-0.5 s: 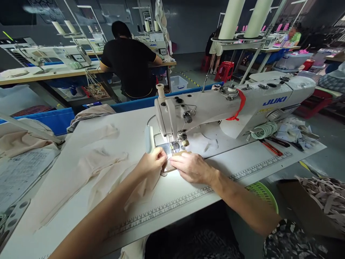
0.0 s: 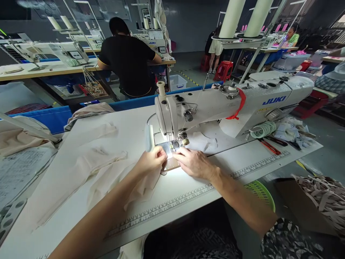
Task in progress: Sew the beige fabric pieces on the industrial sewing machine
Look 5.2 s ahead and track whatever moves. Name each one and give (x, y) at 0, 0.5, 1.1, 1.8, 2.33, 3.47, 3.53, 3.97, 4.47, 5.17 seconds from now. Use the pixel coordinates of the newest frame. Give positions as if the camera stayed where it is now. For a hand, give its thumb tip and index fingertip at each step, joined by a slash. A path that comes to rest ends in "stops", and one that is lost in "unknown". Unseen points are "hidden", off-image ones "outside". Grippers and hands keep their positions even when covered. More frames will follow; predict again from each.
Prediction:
small sheer beige fabric piece: (170, 163) (173, 161) (197, 138) (204, 140) (204, 138) (171, 226) (171, 222) hidden hidden hidden
beige fabric panel: (105, 183) (104, 187) (102, 190) (106, 186) (107, 182) (135, 248) (133, 250) hidden hidden hidden
beige fabric panel: (139, 185) (136, 184) (129, 180) (132, 176) (131, 173) outside hidden hidden hidden hidden
small sheer beige fabric piece: hidden hidden hidden hidden hidden (200, 145) (200, 145) (200, 145) (195, 143) (206, 143)
right hand: (182, 160)/(174, 159) (178, 161)/(173, 160) (188, 150)/(182, 150) (180, 141)/(180, 146) (180, 141)/(182, 146) (175, 208)/(174, 211) (175, 202)/(175, 208) (188, 243)/(184, 244) (199, 145)/(201, 144) (215, 151)/(211, 156)

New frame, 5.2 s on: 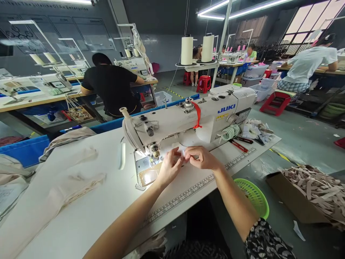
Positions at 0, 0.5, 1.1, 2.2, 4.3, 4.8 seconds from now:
small sheer beige fabric piece: (182, 153) (152, 172) (144, 178) (146, 178) (149, 177) (152, 174)
beige fabric panel: (57, 200) (57, 200) (57, 200) (58, 207) hidden (109, 206)
left hand: (182, 156)/(180, 149) (151, 171)/(145, 178) (129, 175)/(129, 181) (114, 180)/(112, 183) unknown
right hand: (190, 158)/(187, 164) (164, 171)/(160, 176) (153, 182)/(156, 181) (152, 178)/(153, 175) (156, 173)/(156, 173) (155, 176)/(155, 174)

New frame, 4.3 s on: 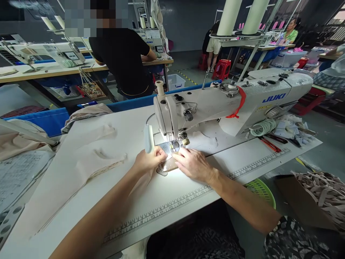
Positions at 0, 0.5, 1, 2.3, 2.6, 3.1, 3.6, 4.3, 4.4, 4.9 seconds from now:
small sheer beige fabric piece: (169, 163) (172, 160) (175, 158) (203, 138) (202, 138) (163, 162) (164, 166) (166, 166) (164, 167) (169, 162)
beige fabric panel: hidden (135, 187) (135, 180) (135, 184) (132, 186) (135, 200) (106, 221) (107, 210) stops
beige fabric panel: (78, 176) (78, 176) (78, 176) (78, 176) (78, 176) (78, 176) (78, 176) (86, 177) (115, 192) (144, 178)
right hand: (177, 160)/(175, 160) (174, 162)/(173, 160) (183, 154)/(178, 155) (182, 141)/(183, 146) (184, 142)/(186, 149) (164, 162)/(169, 162) (169, 158)/(171, 165) (175, 176)/(172, 172) (173, 174)/(171, 169) (174, 162)/(174, 160)

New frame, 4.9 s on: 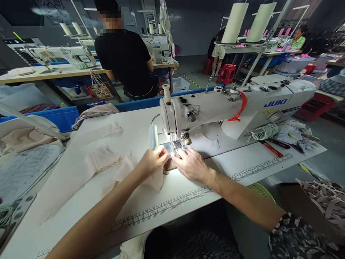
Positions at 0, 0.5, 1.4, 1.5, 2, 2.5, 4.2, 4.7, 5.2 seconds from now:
small sheer beige fabric piece: (170, 163) (173, 163) (175, 162) (200, 141) (204, 142) (206, 141) (171, 222) hidden hidden
beige fabric panel: (111, 187) (111, 187) (111, 196) (111, 194) (114, 191) (115, 188) (139, 247) hidden hidden
beige fabric panel: (146, 176) (143, 178) (132, 176) (131, 175) (133, 171) (131, 171) (123, 258) hidden hidden
small sheer beige fabric piece: hidden hidden hidden hidden hidden hidden (203, 144) (203, 144) (195, 141)
left hand: (167, 155)/(163, 160) (167, 156)/(165, 159) (170, 166)/(175, 158) (170, 164)/(175, 156) (171, 161)/(176, 154) (171, 160)/(176, 154) (135, 242)/(128, 250) unknown
right hand: (176, 162)/(175, 160) (180, 158)/(178, 160) (179, 157)/(175, 155) (183, 152)/(178, 152) (186, 149)/(182, 151) (184, 141)/(184, 146) (174, 204)/(177, 209) (205, 181)/(202, 185) (204, 140)/(202, 143)

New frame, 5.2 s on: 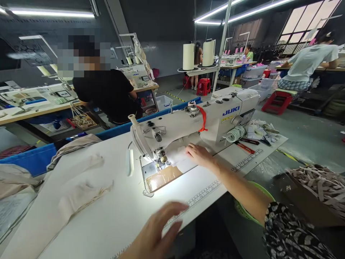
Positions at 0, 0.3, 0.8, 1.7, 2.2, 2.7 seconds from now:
small sheer beige fabric piece: (179, 155) (185, 156) (186, 155) (184, 151) (185, 157) hidden
left hand: (179, 205)/(185, 193) (178, 155)/(179, 151) (179, 151)/(179, 151) (181, 153)/(180, 147) (182, 161)/(183, 164) (138, 177)/(137, 179)

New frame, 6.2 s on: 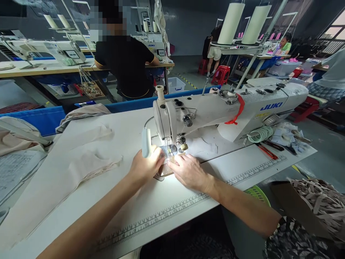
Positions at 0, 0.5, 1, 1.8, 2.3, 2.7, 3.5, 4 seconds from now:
small sheer beige fabric piece: (167, 167) (170, 167) (197, 144) (202, 144) (168, 155) (161, 168) (163, 171) (164, 172)
beige fabric panel: hidden (126, 188) (129, 186) (130, 182) (132, 193) (137, 205) (101, 207) (101, 207)
beige fabric panel: (70, 176) (70, 176) (70, 176) (70, 176) (70, 176) (70, 176) (70, 176) (88, 174)
right hand: (174, 168)/(169, 164) (177, 163)/(171, 162) (183, 156)/(178, 160) (179, 146)/(179, 149) (178, 153)/(178, 159) (161, 167)/(167, 163) (174, 159)/(173, 164) (183, 159)/(180, 165)

